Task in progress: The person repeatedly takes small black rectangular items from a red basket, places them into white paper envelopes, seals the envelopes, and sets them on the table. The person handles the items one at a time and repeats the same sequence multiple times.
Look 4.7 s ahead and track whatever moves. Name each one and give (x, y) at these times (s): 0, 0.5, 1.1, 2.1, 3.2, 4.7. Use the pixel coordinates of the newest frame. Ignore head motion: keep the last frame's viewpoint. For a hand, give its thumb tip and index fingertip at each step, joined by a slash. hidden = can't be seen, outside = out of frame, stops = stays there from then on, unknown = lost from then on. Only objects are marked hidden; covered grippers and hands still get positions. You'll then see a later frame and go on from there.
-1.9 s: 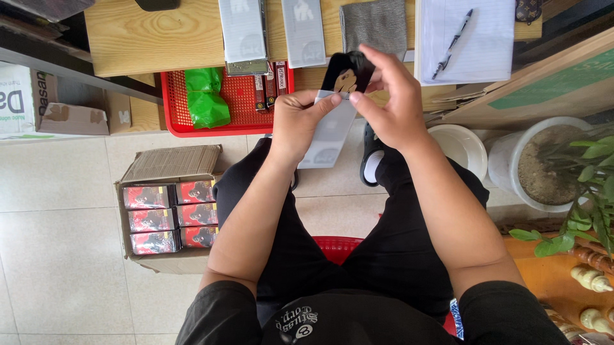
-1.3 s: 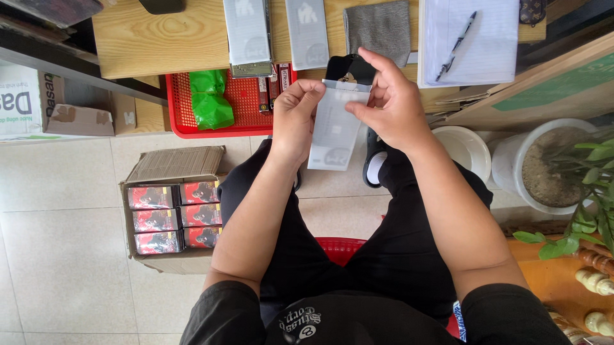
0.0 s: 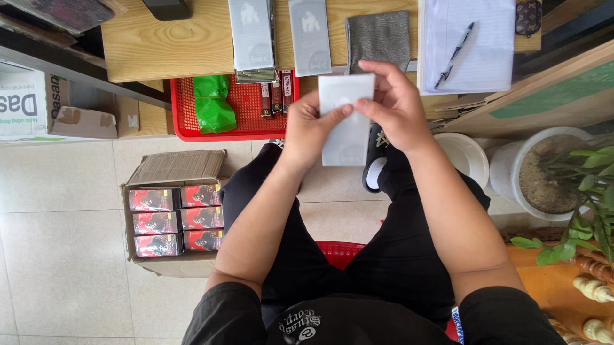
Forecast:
white paper sleeve: (345, 120) (312, 111) (328, 95) (352, 115) (249, 25) (251, 27)
left hand: (352, 112)/(349, 100) (281, 74)/(292, 86) (318, 89)/(325, 98) (354, 108)/(342, 118) (239, 48)/(244, 35) (310, 72)/(313, 84)
right hand: (358, 107)/(361, 71) (312, 159)/(316, 170) (318, 140)/(317, 150) (395, 67)/(391, 66) (382, 77)/(390, 73) (391, 64)/(393, 68)

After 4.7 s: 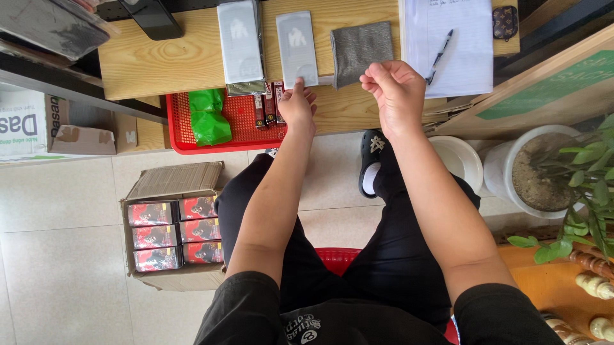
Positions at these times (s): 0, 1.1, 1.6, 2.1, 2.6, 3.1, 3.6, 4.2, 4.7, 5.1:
white paper sleeve: (296, 50) (313, 113) (310, 118) (311, 110) (293, 103) (291, 97) (294, 105) (356, 149) (362, 160) (362, 157)
black glass screen protector: hidden hidden hidden (311, 64) (290, 53) (280, 47) (290, 49) (375, 100) (409, 86) (415, 76)
left hand: (299, 82)/(302, 94) (281, 91)/(335, 81) (264, 99)/(352, 108) (279, 91)/(345, 108) (252, 87)/(333, 97) (246, 78)/(328, 86) (262, 81)/(330, 96) (331, 112)/(388, 111) (353, 132)/(401, 156) (352, 127)/(403, 144)
right hand: (373, 71)/(375, 74) (318, 143)/(315, 156) (320, 169)/(323, 173) (314, 148)/(315, 152) (312, 151)/(312, 151) (315, 141)/(315, 141) (338, 117)/(336, 119) (416, 94)/(370, 64) (471, 47)/(426, 24) (476, 40)/(438, 17)

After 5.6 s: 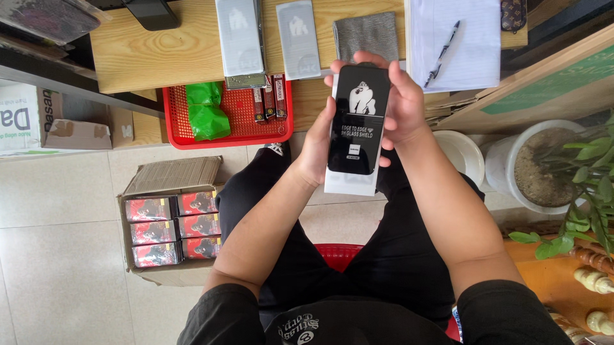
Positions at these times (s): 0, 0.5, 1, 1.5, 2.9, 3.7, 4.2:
white paper sleeve: (351, 149) (337, 123) (330, 119) (298, 102) (298, 103) (302, 105) (326, 127)
black glass screen protector: (359, 119) (340, 118) (333, 113) (303, 98) (303, 97) (306, 98) (340, 126)
left hand: (330, 103)/(391, 122) (315, 99)/(364, 99) (309, 95)/(339, 89) (273, 84)/(313, 72) (274, 80)/(319, 70) (277, 79)/(324, 73) (328, 98)/(365, 126)
right hand: (395, 69)/(360, 61) (381, 88)/(364, 47) (350, 121)/(332, 79) (323, 162)/(300, 123) (310, 181)/(283, 144) (315, 182)/(284, 148) (364, 126)/(344, 78)

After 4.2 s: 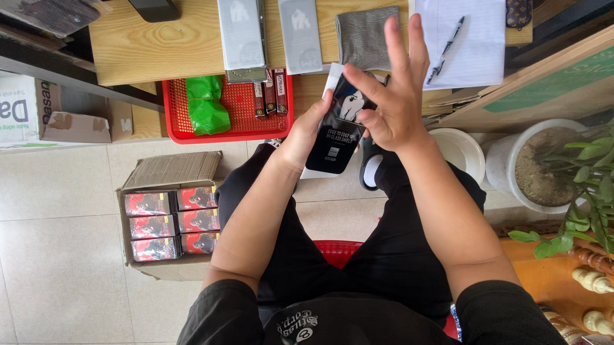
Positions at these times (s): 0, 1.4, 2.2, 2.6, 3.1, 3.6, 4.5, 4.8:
white paper sleeve: (328, 123) (326, 121) (329, 113) (297, 97) (271, 88) (291, 100) stops
black glass screen protector: (342, 123) (338, 116) (328, 110) (291, 85) (273, 72) (285, 72) (282, 72) (293, 75)
left hand: (331, 94)/(367, 122) (320, 95)/(363, 112) (310, 88)/(347, 85) (273, 73)/(303, 60) (246, 65)/(278, 33) (245, 63)/(255, 30) (241, 61)/(248, 30) (263, 61)/(262, 29)
right hand: (367, 122)/(347, 73) (368, 113)/(358, 61) (365, 120)/(352, 61) (337, 166)/(309, 119) (331, 168)/(303, 124) (329, 164)/(305, 122) (332, 164)/(310, 119) (327, 174)/(301, 133)

